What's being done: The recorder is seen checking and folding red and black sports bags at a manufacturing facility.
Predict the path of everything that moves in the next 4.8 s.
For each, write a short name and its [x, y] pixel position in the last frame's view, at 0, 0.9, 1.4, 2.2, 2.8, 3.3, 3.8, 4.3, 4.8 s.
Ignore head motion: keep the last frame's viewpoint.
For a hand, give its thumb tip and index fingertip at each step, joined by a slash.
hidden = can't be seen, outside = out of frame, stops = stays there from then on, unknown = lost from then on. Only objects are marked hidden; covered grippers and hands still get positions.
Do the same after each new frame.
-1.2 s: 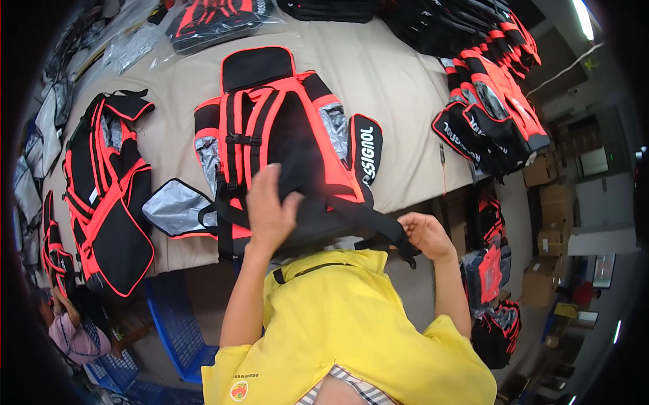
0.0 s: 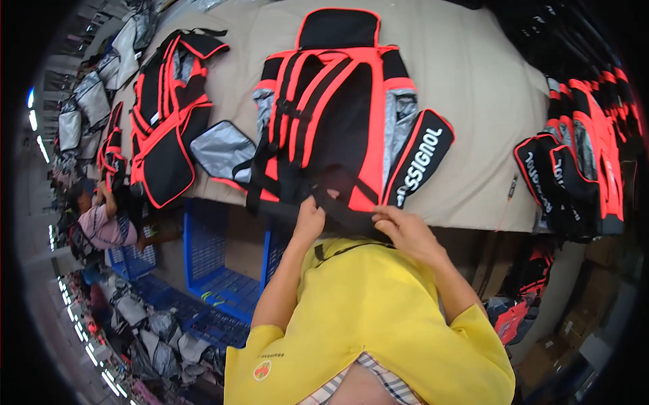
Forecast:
red and black sports backpack: [335, 127] [334, 123] [334, 129] [335, 128] [335, 125] [340, 120] [344, 115] [335, 118] [332, 112]
left hand: [330, 204]/[333, 197] [268, 189]/[264, 172] [274, 191]/[280, 183] [301, 200]/[278, 183] [372, 236]/[373, 188] [367, 169]/[361, 163] [407, 151]/[396, 141] [378, 144]/[370, 147] [374, 137]/[376, 135]
right hand: [379, 225]/[379, 216] [365, 183]/[348, 199] [366, 335]/[321, 325] [415, 191]/[402, 184] [415, 222]/[415, 217] [409, 226]/[418, 209] [411, 156]/[417, 152] [418, 201]/[421, 191] [417, 202]/[420, 192]

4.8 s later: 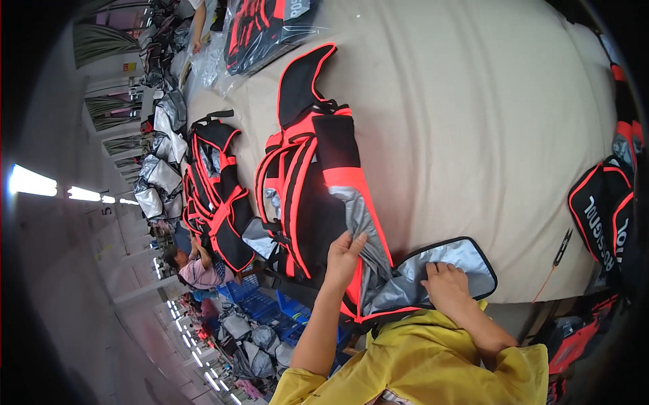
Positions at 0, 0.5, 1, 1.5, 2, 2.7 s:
red and black sports backpack: [319, 213] [337, 207] [339, 206] stops
left hand: [362, 234]/[368, 227] [379, 210]/[367, 215] [373, 186]/[368, 183] [374, 191]/[369, 189] [361, 255]/[360, 251] [381, 322]/[380, 304]
right hand: [424, 285]/[431, 272] [420, 244]/[426, 224] [398, 180]/[399, 172] [414, 177]/[412, 176] [525, 296]/[526, 299] [469, 288]/[472, 271]

